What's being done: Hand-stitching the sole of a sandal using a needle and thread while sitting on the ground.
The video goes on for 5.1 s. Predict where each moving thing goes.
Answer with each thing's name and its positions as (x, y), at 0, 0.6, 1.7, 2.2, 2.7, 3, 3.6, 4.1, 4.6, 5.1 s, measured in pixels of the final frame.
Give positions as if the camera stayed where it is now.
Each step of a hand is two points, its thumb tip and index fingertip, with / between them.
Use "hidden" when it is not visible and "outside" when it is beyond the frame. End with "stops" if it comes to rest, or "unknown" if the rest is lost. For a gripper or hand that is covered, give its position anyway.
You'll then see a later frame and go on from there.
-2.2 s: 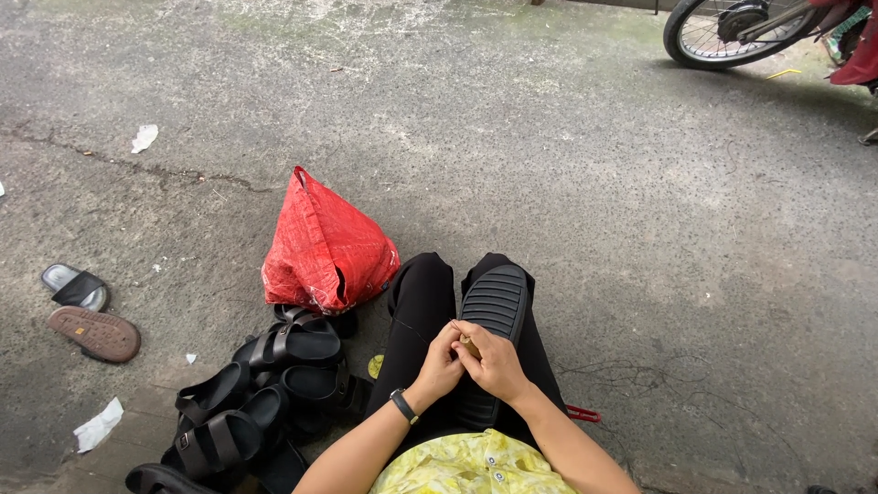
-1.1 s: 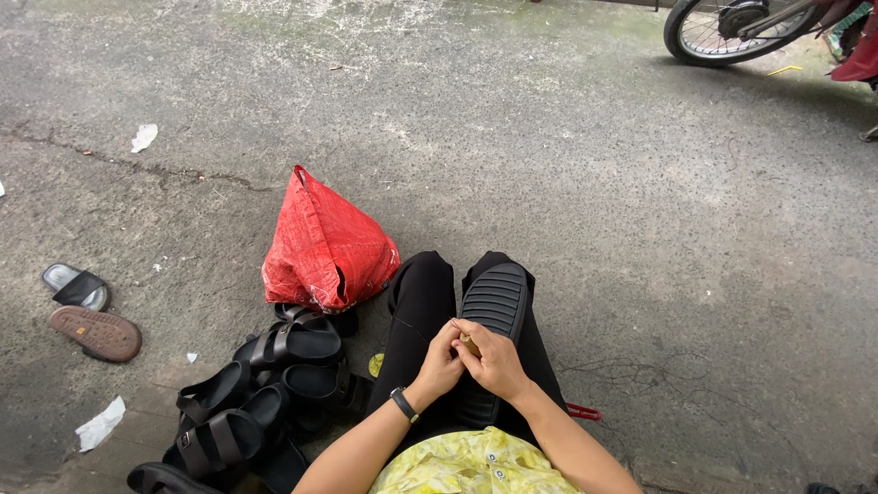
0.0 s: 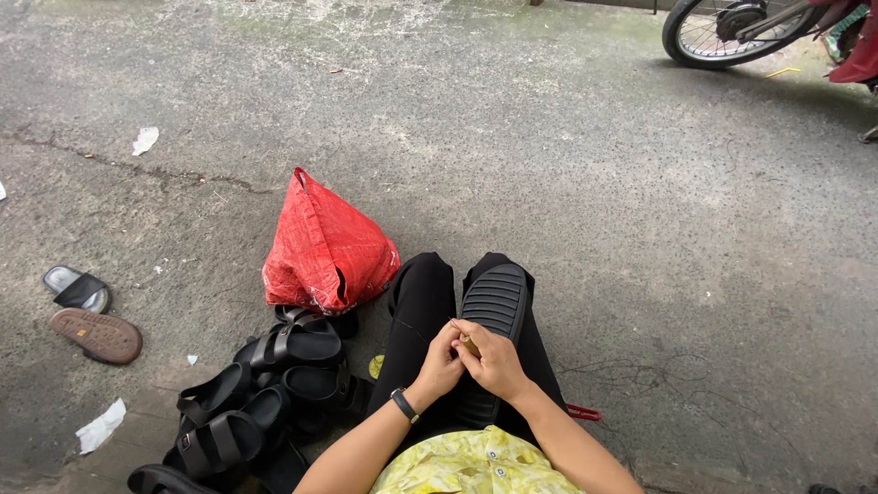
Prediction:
black sandal with brown straps: (490, 328) (489, 328) (492, 344) (477, 331) (473, 321) (473, 322) (482, 327) (474, 337) (481, 328) (519, 317)
wooden-handled stitching awl: (469, 343) (469, 343) (575, 371) (523, 353) (544, 356) (521, 358) (535, 328) (521, 362) (527, 371) (546, 386)
left hand: (475, 346)/(475, 340) (475, 347)/(474, 340) (496, 363)/(490, 342) (495, 430)/(469, 339) (481, 412)/(457, 330) (479, 408)/(456, 332) (471, 383)/(463, 322) (485, 413)/(467, 361) (500, 422)/(475, 349) (509, 413)/(495, 351)
right hand: (453, 344)/(451, 323) (453, 343)/(452, 324) (555, 362)/(564, 346) (503, 351)/(503, 332) (524, 355)/(527, 336) (502, 359)/(503, 339) (512, 325)/(517, 305) (503, 364)/(504, 343) (503, 374)/(506, 354) (523, 391)/(533, 383)

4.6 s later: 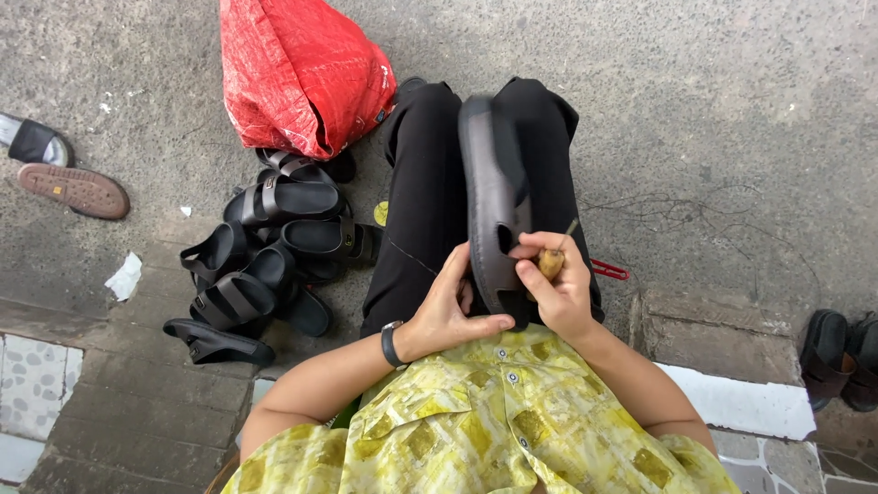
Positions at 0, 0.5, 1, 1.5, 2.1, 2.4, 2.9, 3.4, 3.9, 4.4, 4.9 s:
black sandal with brown straps: (495, 206) (548, 203) (565, 220) (577, 243) (616, 255) (610, 254) (643, 307) (631, 308) (626, 316) (600, 247) (578, 246)
wooden-handled stitching awl: (551, 261) (574, 277) (556, 302) (618, 293) (632, 270) (639, 259) (648, 243) (644, 243) (646, 246) (612, 290) (616, 281)
left hand: (513, 324)/(486, 232) (525, 312)/(512, 246) (522, 304)/(516, 243) (520, 301)/(526, 258) (530, 304)/(548, 293) (533, 306)/(553, 291) (544, 332)/(569, 322) (544, 332)/(563, 323) (530, 326)/(559, 327) (498, 274)/(517, 235) (521, 306)/(530, 295)
right hand: (521, 263)/(526, 237) (544, 281)/(557, 272) (526, 291)/(535, 278) (642, 253)/(645, 242) (644, 270)/(646, 246) (638, 273)/(643, 248) (637, 266)/(645, 239) (626, 268)/(637, 239) (622, 267)/(636, 237) (626, 268)/(636, 237) (612, 272)/(619, 244)

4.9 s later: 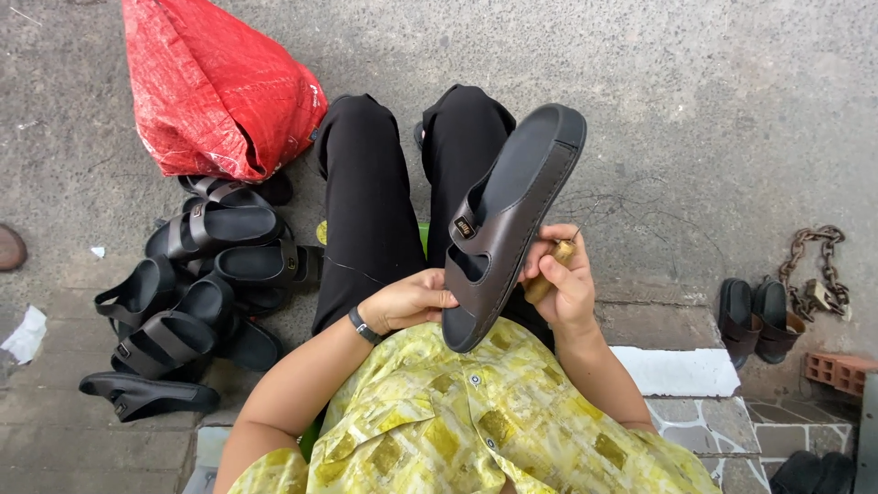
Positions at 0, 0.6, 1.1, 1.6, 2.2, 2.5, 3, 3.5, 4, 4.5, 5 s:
black sandal with brown straps: (510, 226) (505, 229) (483, 174) (505, 206) (486, 191) (204, 120) (115, 369) (121, 373) stops
wooden-handled stitching awl: (553, 266) (549, 269) (555, 252) (553, 260) (539, 269) (521, 263) (473, 255) (488, 225) (475, 179) (409, 47) (425, 40)
red woven bag: (219, 91) (219, 91) (219, 91) (219, 91) (219, 91) (219, 91) (219, 91) (219, 91) (219, 91) (201, 78) (208, 85)
thin stitching thread: (357, 272) (357, 272) (357, 272) (357, 272) hidden hidden hidden hidden (363, 236) (341, 109) (359, 89)
left hand: (470, 300)/(478, 289) (466, 305)/(475, 296) (443, 249)/(438, 226) (449, 262)/(448, 241) (447, 249)/(441, 251) (242, 186)/(247, 183) (147, 384)/(172, 389) (294, 311)/(304, 311) (309, 107)/(330, 94) (277, 96)/(254, 101) (263, 71)/(249, 98)
right hand: (548, 258)/(551, 232) (542, 264)/(542, 236) (547, 231)/(547, 223) (546, 246)/(544, 227) (532, 254)/(533, 230) (508, 245)/(510, 222) (455, 244)/(454, 226) (468, 226)/(464, 205) (452, 190)/(445, 186) (386, 47)/(381, 44) (403, 49)/(402, 42)

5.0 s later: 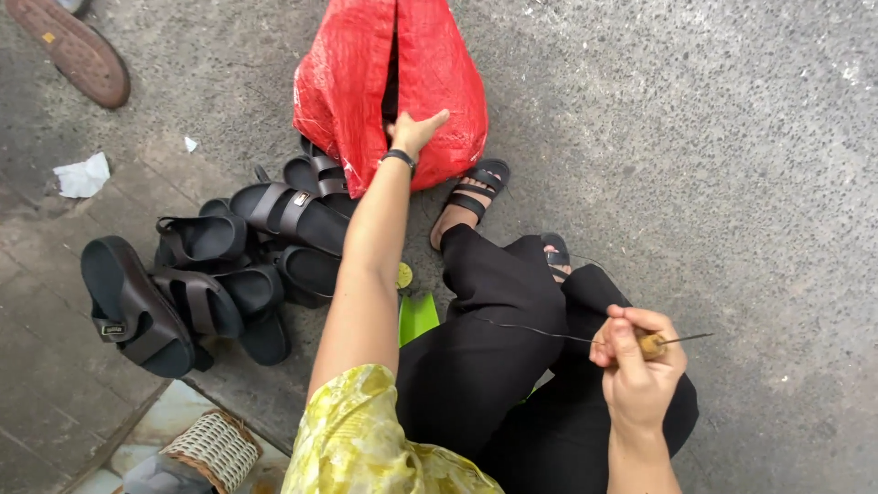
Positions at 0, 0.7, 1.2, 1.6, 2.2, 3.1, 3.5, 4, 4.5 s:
wooden-handled stitching awl: (650, 346) (640, 344) (641, 339) (629, 335) (608, 325) (604, 335) (614, 335) (656, 378) outside
black sandal with brown straps: hidden hidden hidden hidden hidden (495, 149) (526, 175) (563, 349) (519, 455)
red woven bag: (391, 89) (392, 93) (392, 97) (393, 104) (396, 118) stops
thin stitching thread: (546, 333) (544, 330) (545, 327) (535, 325) (520, 319) (515, 332) (526, 332) (582, 408) outside
left hand: (450, 112)/(417, 114) (539, 144)/(510, 114) (399, 161)/(393, 137) (363, 166)/(354, 163) (412, 164)/(390, 182) (464, 208)/(456, 191) (500, 222)/(490, 208) (489, 489)/(459, 459) outside
right hand: (618, 323)/(624, 319) (609, 320)/(610, 316) (610, 316)/(613, 312) (598, 313)/(600, 309) (578, 305)/(577, 299) (571, 311)/(574, 310) (585, 308)/(585, 300) (634, 346)/(637, 348) outside

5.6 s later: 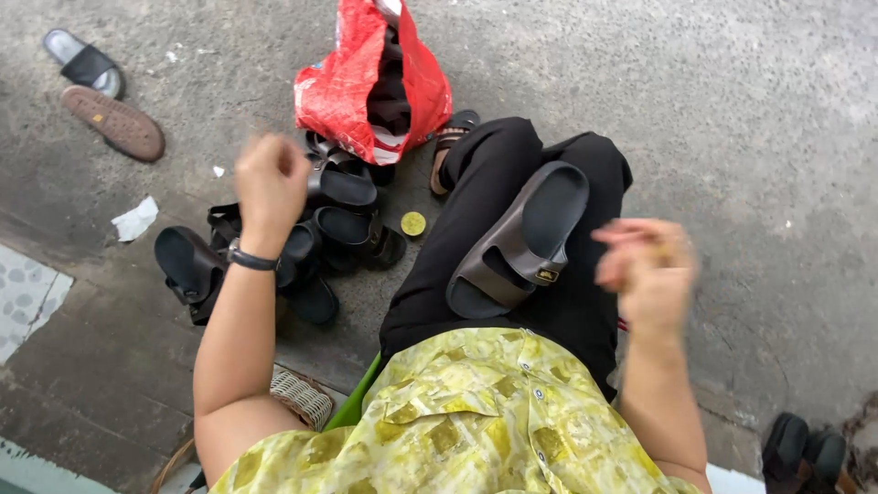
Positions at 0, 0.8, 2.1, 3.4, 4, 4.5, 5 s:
wooden-handled stitching awl: (661, 252) (570, 256) (592, 314) (567, 317) hidden hidden (690, 332)
black sandal with brown straps: (521, 240) (526, 228) (555, 220) (555, 233) stops
thin stitching thread: hidden hidden (470, 248) (455, 268) (531, 301) (500, 287) (456, 286)
left hand: (295, 153)/(291, 159) (511, 295)/(495, 253) (547, 318)/(537, 258) (518, 322)/(524, 296) (505, 282)/(509, 274) (428, 215)/(428, 217) (240, 144)/(273, 163)
right hand: (624, 237)/(629, 219) (547, 247)/(548, 228) (583, 321)/(558, 293) (570, 328)/(561, 305) outside outside (699, 347)/(685, 328)

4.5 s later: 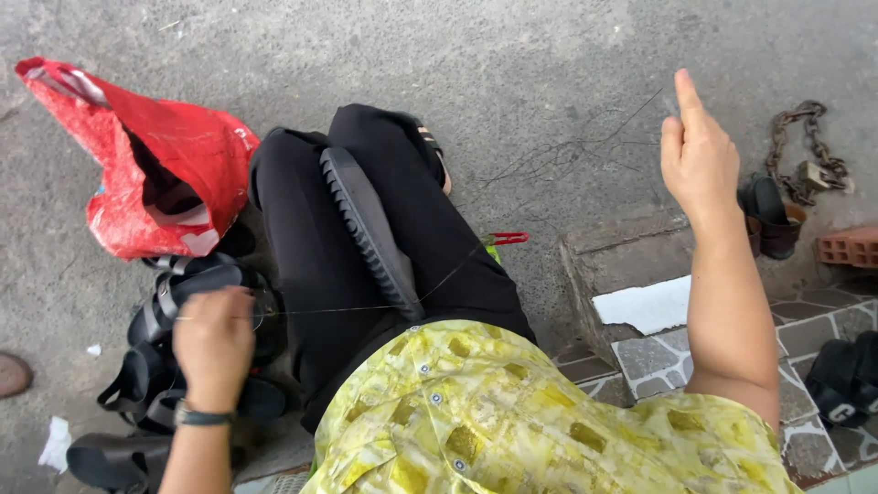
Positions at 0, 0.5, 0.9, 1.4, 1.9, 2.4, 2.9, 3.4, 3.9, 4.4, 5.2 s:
wooden-handled stitching awl: hidden (532, 233) (474, 274) (427, 284) (436, 288) (444, 277) (422, 299) (409, 301) (412, 298) (407, 298) (422, 301)
black sandal with brown straps: (370, 233) (370, 233) (370, 233) (365, 229) (352, 239) (356, 235) (352, 229) (352, 223) (362, 222) (354, 220) (353, 226)
thin stitching thread: (357, 309) (342, 319) (353, 315) (374, 311) (398, 307) (424, 302) (312, 326) (312, 326) (312, 326) (312, 326) (315, 348)
left hand: (241, 298)/(242, 299) (17, 363)/(78, 347) (108, 389)/(81, 363) (408, 333)/(341, 256) (399, 336)/(341, 263) (407, 331)/(343, 251) (405, 325)/(340, 249) (408, 329)/(339, 246) (410, 327)/(347, 252) (403, 327)/(340, 257) (383, 315)/(374, 304)
right hand: (674, 120)/(683, 73) (542, 244)/(529, 230) (471, 275)/(449, 267) (413, 297)/(392, 255) (420, 306)/(398, 279) (466, 290)/(429, 274) (429, 303)/(386, 297) (423, 310)/(392, 294) (424, 311)/(404, 296) (425, 305)/(402, 293) (426, 305)/(396, 299)

